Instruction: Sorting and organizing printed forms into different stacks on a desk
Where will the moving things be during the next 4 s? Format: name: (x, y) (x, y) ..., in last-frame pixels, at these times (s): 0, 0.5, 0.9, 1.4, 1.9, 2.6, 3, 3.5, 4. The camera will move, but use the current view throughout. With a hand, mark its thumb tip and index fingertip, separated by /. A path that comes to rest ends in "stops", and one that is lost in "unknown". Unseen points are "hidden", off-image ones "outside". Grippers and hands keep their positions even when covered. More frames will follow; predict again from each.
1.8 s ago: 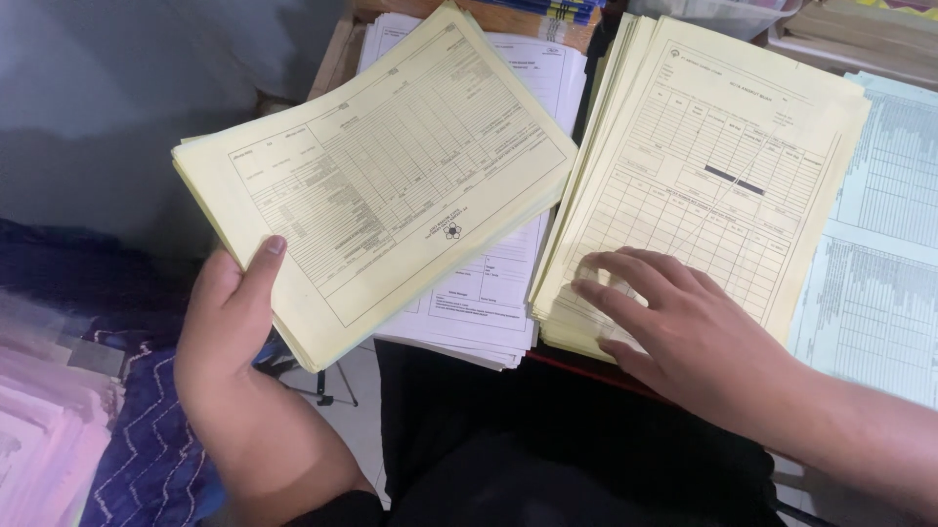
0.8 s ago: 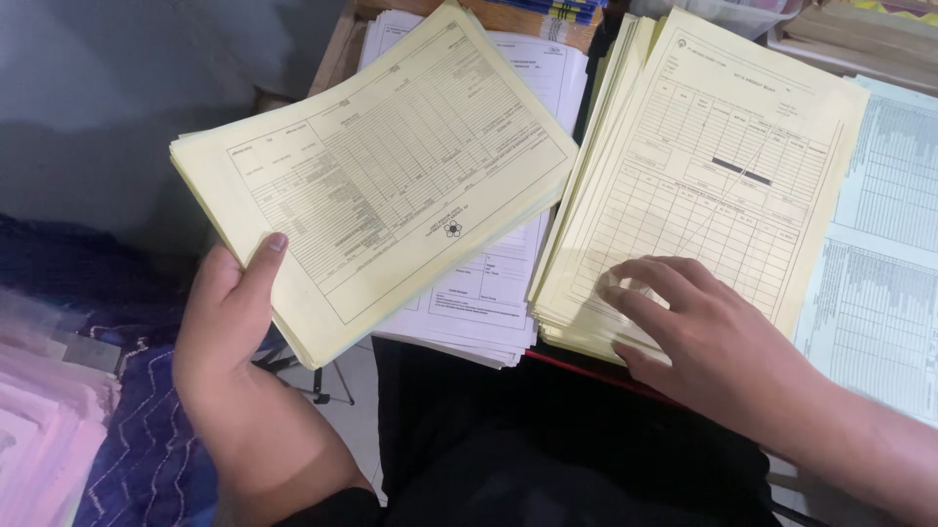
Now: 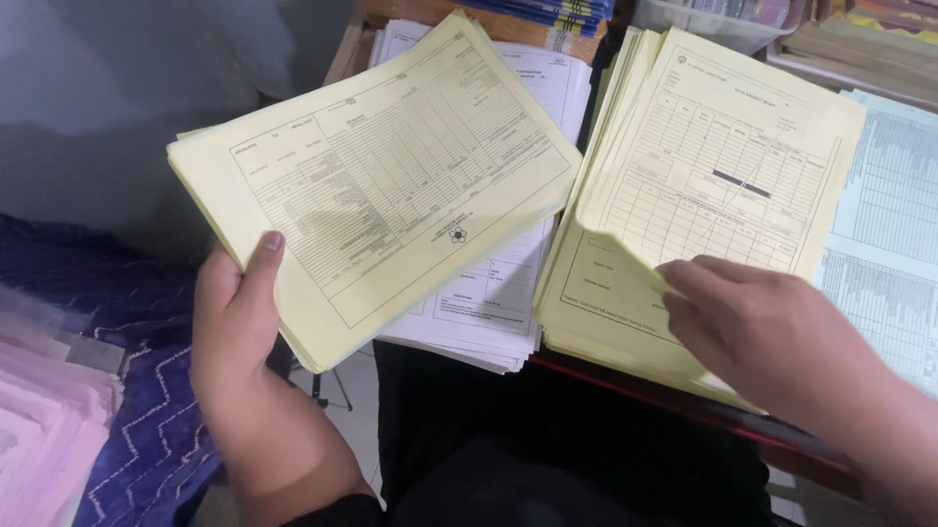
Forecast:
thick stack of yellow forms: (378, 190) (335, 216) (360, 183) (376, 192) (387, 202) (619, 137) (876, 235) (911, 248) (926, 249)
yellow forms with black bar: (725, 183) (513, 191) (419, 215) (401, 216) (405, 215) (629, 189) (825, 263) (859, 262) (884, 265)
left hand: (272, 233)/(282, 211) (276, 227)/(286, 208) (241, 215)/(292, 219) (303, 253)/(260, 185) (272, 231)/(237, 180) (363, 268)/(265, 173) (645, 292)/(591, 192) (643, 279)/(574, 181) (672, 263)/(561, 162)
right hand: (673, 310)/(681, 301) (432, 175)/(436, 180) (280, 230)/(258, 209) (297, 279)/(295, 250) (535, 91)/(540, 45) outside outside outside outside

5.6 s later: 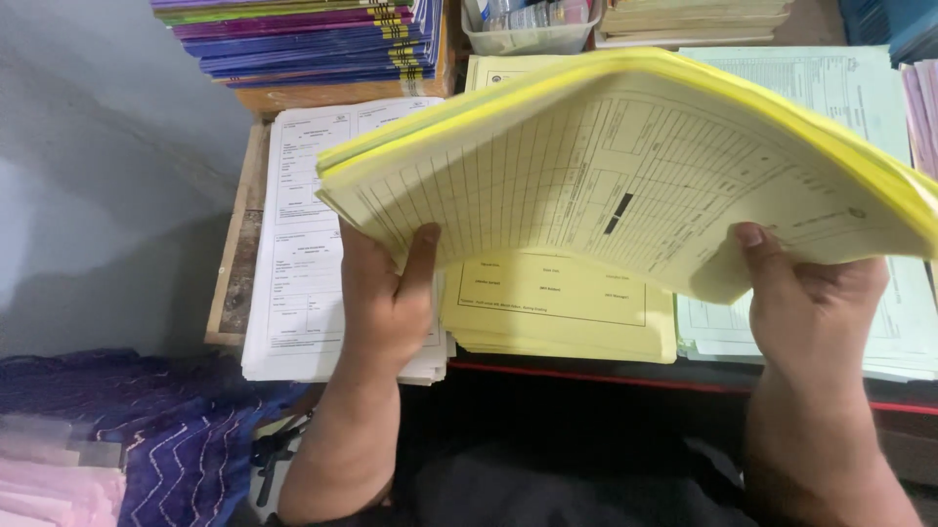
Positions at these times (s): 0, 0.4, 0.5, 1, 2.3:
thick stack of yellow forms: (623, 176) (632, 283) (637, 302) (640, 251) hidden
yellow forms with black bar: (601, 198) (632, 298) (637, 314) (647, 259) hidden
left hand: (429, 226)/(385, 170) (443, 317)/(456, 256) (457, 327)/(476, 288) (462, 302)/(470, 258) (514, 324)/(517, 281)
right hand: (749, 225)/(778, 194) (803, 257)/(852, 238) (799, 269)/(798, 224) (916, 324)/(818, 185) unknown

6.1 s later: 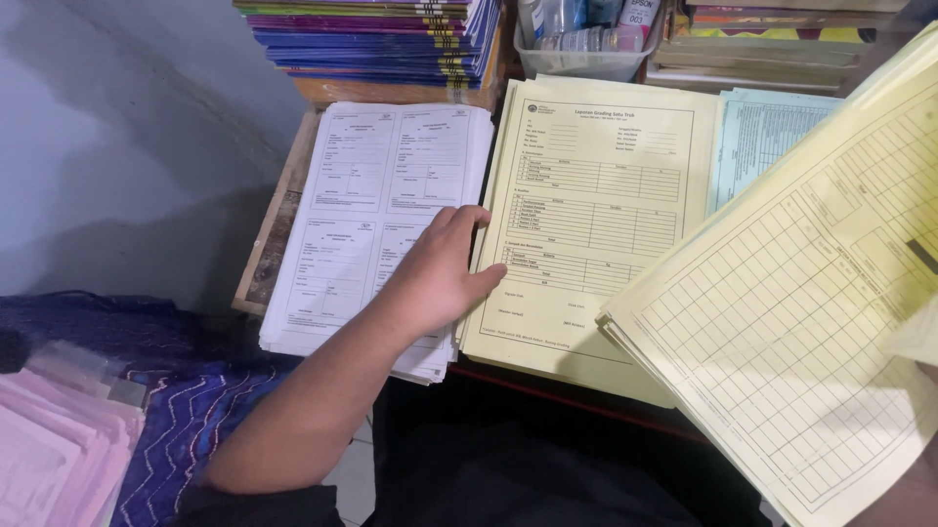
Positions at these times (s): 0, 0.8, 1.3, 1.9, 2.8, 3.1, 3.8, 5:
thick stack of yellow forms: hidden hidden hidden (794, 327) (825, 349) (788, 333) (794, 307) (826, 262)
yellow Laporan Grading forms: (594, 234) (599, 227) (598, 225) (563, 181) (693, 292) (726, 296) (776, 295) (835, 256)
light green printed sheet: (762, 139) (762, 139) (762, 139) (762, 139) (762, 139) (762, 139) (762, 139) (644, 101)
left hand: (499, 269)/(484, 219) (527, 254)/(522, 185) (542, 210)/(539, 178) (531, 170)/(549, 77) (673, 225)/(693, 179) (709, 225)/(705, 178) (748, 240)/(734, 181) (711, 211)/(704, 127)

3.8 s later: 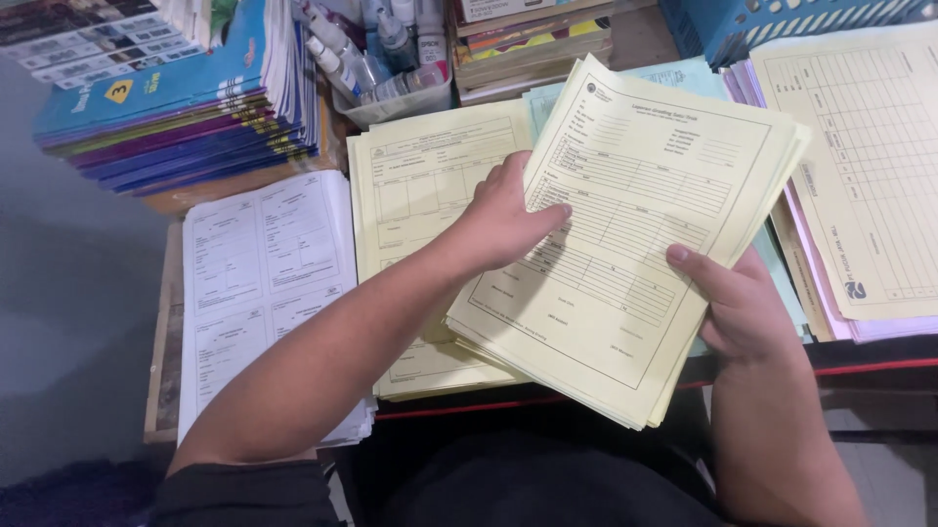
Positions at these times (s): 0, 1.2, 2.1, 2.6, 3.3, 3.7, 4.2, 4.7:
thick stack of yellow forms: (623, 249) (598, 210) (547, 173) (533, 113) (433, 118) (437, 102) (436, 94) (347, 176)
yellow Laporan Grading forms: (623, 242) (620, 202) (569, 162) (553, 103) (448, 112) (452, 97) (448, 89) (367, 169)
light green printed sheet: (667, 81) (441, 120) (396, 297) stops
left hand: (561, 208)/(542, 162) (475, 204)/(480, 131) (392, 149)/(411, 80) unknown
right hand: (674, 251)/(671, 200) (686, 224)/(688, 124) (753, 134)/(733, 108) (578, 44)/(603, 14) (492, 48)/outside (514, 37)/outside (490, 41)/outside (406, 42)/outside

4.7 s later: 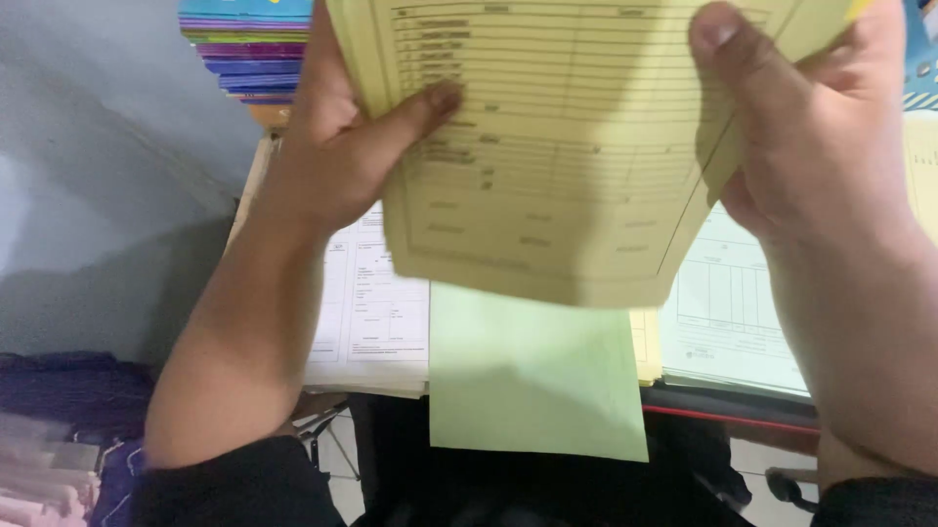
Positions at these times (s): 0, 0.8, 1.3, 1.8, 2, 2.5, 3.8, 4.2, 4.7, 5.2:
thick stack of yellow forms: (564, 132) (342, 246) (305, 226) (280, 208) (268, 209) (314, 169) (355, 204) (355, 206) (378, 223) (383, 224)
yellow Laporan Grading forms: (564, 132) (342, 252) (305, 226) (280, 208) (268, 209) (314, 169) (355, 204) (355, 206) (378, 223) (383, 224)
light green printed sheet: (535, 366) (535, 366) (468, 354) (491, 331) (617, 310) hidden (638, 323) (700, 294) (770, 264) (757, 251)
left hand: (453, 93)/(408, 0) (300, 283)/(286, 230) (282, 281)/(255, 237) (259, 279)/(232, 231) (236, 280)/(203, 230) (259, 231)/(244, 168) (301, 263)/(284, 193) (302, 266)/(286, 195) (326, 281)/(311, 214) (331, 281)/(315, 217)
right hand: (698, 10)/outside (493, 280)/(475, 238) (525, 419)/(509, 298) (567, 377)/(544, 363) (778, 345)/(752, 304) unknown

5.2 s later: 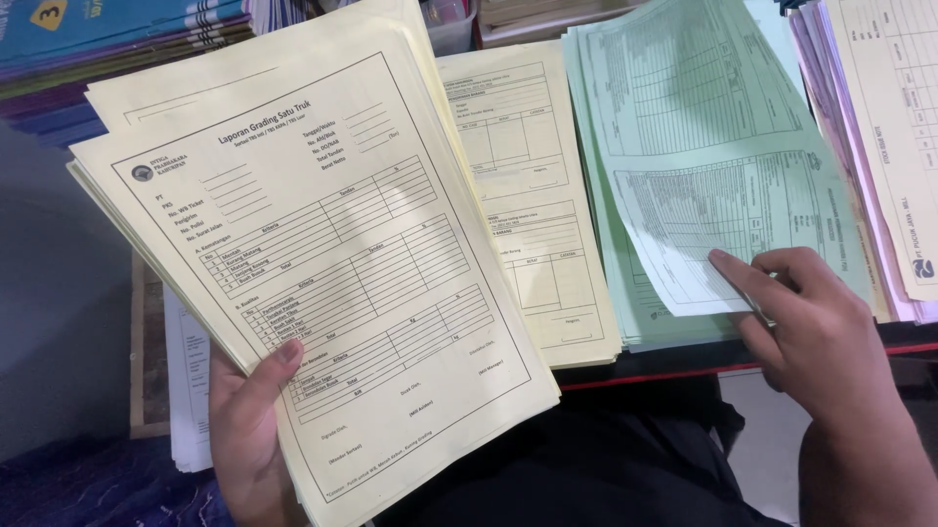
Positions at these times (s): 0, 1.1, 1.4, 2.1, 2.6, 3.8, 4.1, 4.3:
thick stack of yellow forms: (330, 263) (384, 274) (407, 277) (520, 260) (519, 260) (523, 272) stops
yellow Laporan Grading forms: (330, 263) (385, 282) (407, 277) (520, 260) (519, 260) (470, 189) (454, 180) (447, 183)
light green printed sheet: (718, 161) (703, 160) (687, 147) stops
left hand: (297, 345)/(252, 282) (350, 364)/(310, 308) (365, 359)/(317, 306) (451, 300)/(409, 240) (455, 290)/(387, 231) (437, 293)/(462, 240) (440, 289)/(444, 235) (443, 287)/(439, 234)
right hand: (750, 304)/(721, 258) (707, 160)/(700, 80) (687, 140)/(684, 73) (603, 274)/(582, 218) (623, 266)/(592, 197) (591, 282)/(585, 222) (594, 279)/(592, 211) (600, 265)/(583, 193)

